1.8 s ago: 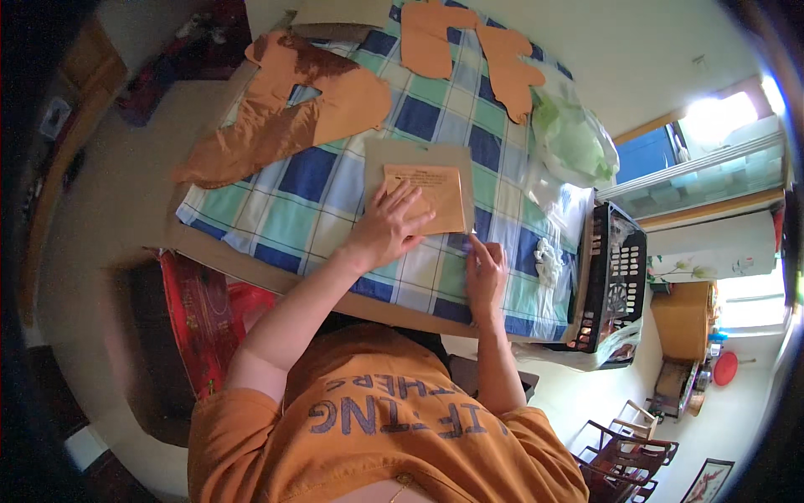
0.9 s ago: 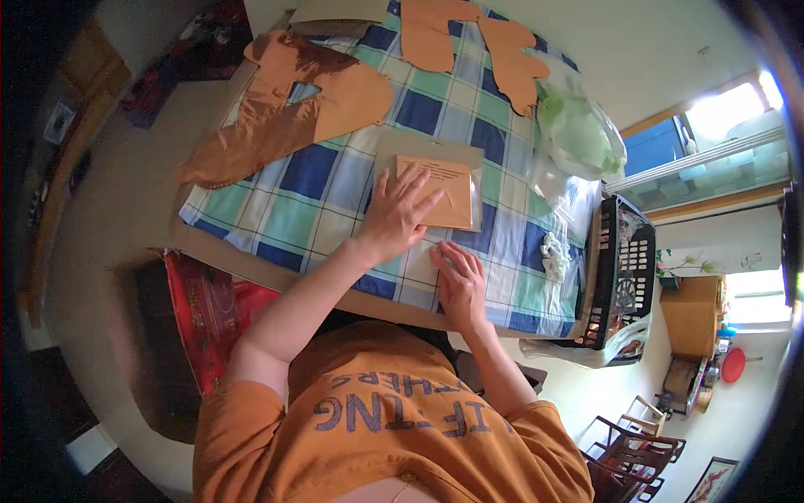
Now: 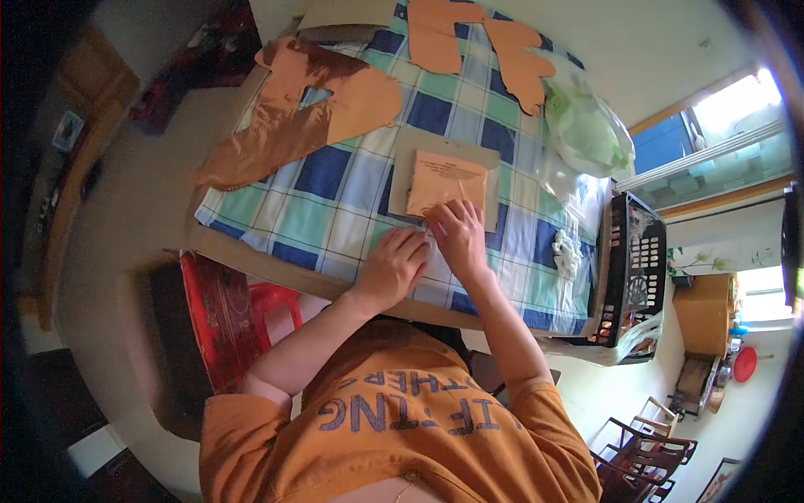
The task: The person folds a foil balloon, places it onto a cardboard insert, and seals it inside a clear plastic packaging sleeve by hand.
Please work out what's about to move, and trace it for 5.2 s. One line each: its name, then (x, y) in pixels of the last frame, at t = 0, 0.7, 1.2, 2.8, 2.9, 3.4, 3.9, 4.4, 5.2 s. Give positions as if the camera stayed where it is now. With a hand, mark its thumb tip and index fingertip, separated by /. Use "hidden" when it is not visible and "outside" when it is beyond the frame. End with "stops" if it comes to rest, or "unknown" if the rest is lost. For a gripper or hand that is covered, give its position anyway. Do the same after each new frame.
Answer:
left hand: (423, 266)/(425, 249) (406, 224)/(411, 207) (399, 223)/(401, 200) (409, 229)/(407, 194) (408, 228)/(407, 194) (417, 224)/(415, 188) (458, 215)/(458, 183) (453, 210)/(458, 182) (442, 222)/(447, 186)
right hand: (432, 222)/(435, 217) (510, 242)/(514, 238) (470, 228)/(471, 209) (493, 249)/(494, 221) (492, 247)/(493, 218) (483, 236)/(492, 217) (486, 244)/(489, 220) (485, 234)/(484, 206) (500, 249)/(508, 249)

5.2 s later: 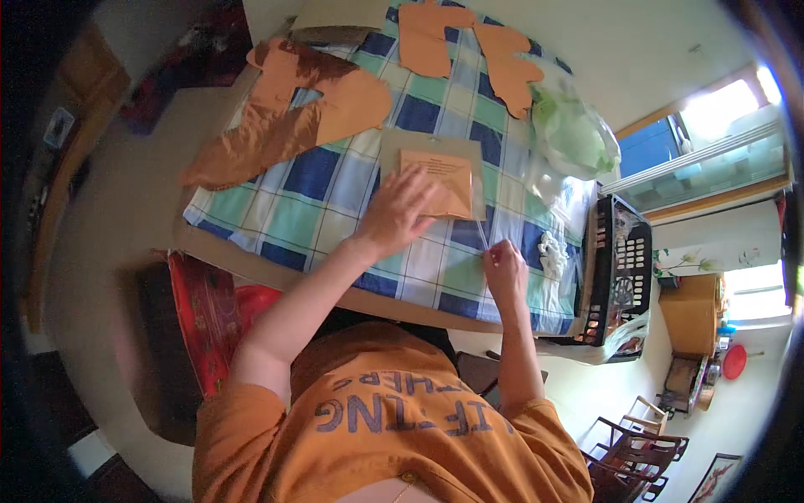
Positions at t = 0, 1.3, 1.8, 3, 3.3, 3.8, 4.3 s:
left hand: (431, 224)/(436, 188) (386, 216)/(376, 225) (386, 207)/(376, 218) (388, 211)/(378, 214) (387, 212)/(379, 215) (383, 217)/(379, 213) (381, 224)/(375, 222)
right hand: (488, 251)/(496, 251) (417, 181)/(416, 158) (416, 179)/(414, 158) (412, 182)/(411, 159) (413, 181)/(412, 158) (408, 184)/(412, 159) (405, 186)/(412, 158)

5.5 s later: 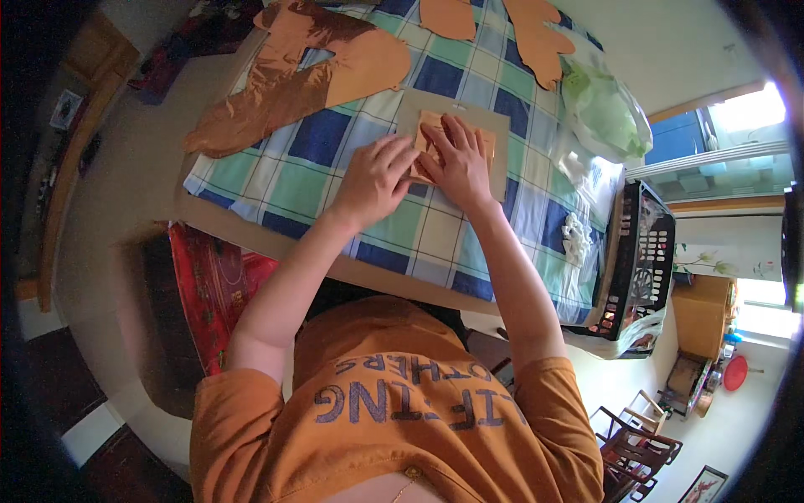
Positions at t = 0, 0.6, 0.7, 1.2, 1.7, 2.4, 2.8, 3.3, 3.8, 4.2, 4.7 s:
left hand: (404, 178)/(411, 151) (406, 186)/(411, 165) (405, 186)/(410, 163) (407, 183)/(412, 162) (408, 186)/(411, 162) (402, 190)/(403, 178) (400, 188)/(404, 174) (453, 205)/(455, 198) (499, 211)/(493, 209) (497, 210)/(492, 207) (499, 216)/(495, 213)
right hand: (420, 157)/(428, 126) (428, 158)/(431, 133) (431, 165)/(429, 145) (429, 174)/(420, 156) (434, 163)/(421, 145) (436, 151)/(425, 134) (506, 185)/(514, 185) (507, 198)/(509, 199) (508, 200)/(513, 190) stops

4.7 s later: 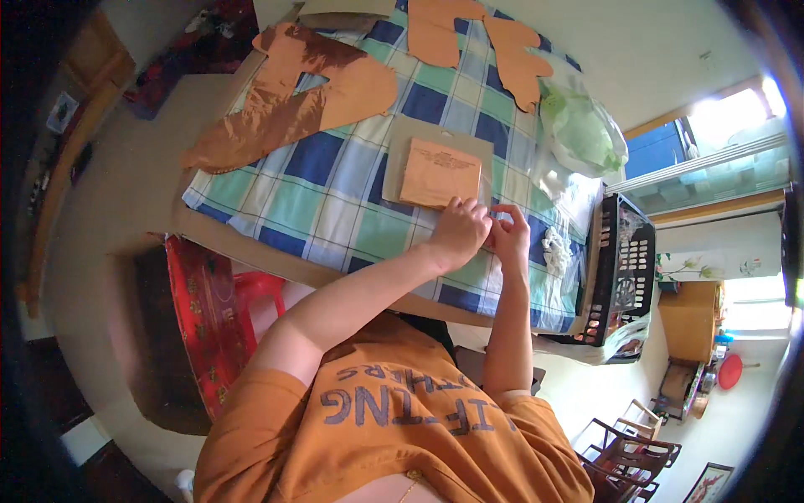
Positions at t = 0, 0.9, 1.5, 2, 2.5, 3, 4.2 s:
clear sleeve with folded copper foil balloon and cardboard insert: (440, 170) (441, 170) (442, 171) (440, 170) (442, 169) (450, 173) (453, 185)
left hand: (481, 233)/(477, 230) (486, 232)/(480, 229) (486, 234)/(482, 230) (345, 151)/(345, 154) (143, 163)/(138, 164) (381, 185)/(401, 171) (398, 222)/(396, 203)
right hand: (488, 218)/(492, 210) (491, 221)/(492, 211) (489, 223)/(492, 212) (490, 217)/(487, 211) (492, 230)/(481, 220) (489, 241)/(488, 235) (496, 237)/(495, 235)

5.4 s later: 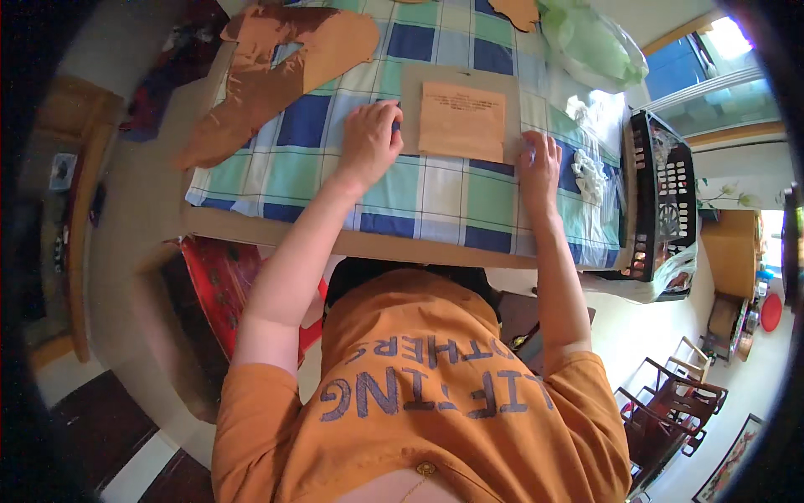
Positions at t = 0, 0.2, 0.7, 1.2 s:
clear sleeve with folded copper foil balloon and cardboard insert: (461, 117) (462, 115) (479, 108) (340, 136)
left hand: (392, 132)/(395, 119) (396, 118)/(398, 95) (420, 85)/(423, 80) (296, 121)/(308, 113)
right hand: (528, 152)/(527, 133) (537, 154)/(534, 139) (526, 153)/(521, 142) (472, 163)/(469, 143)

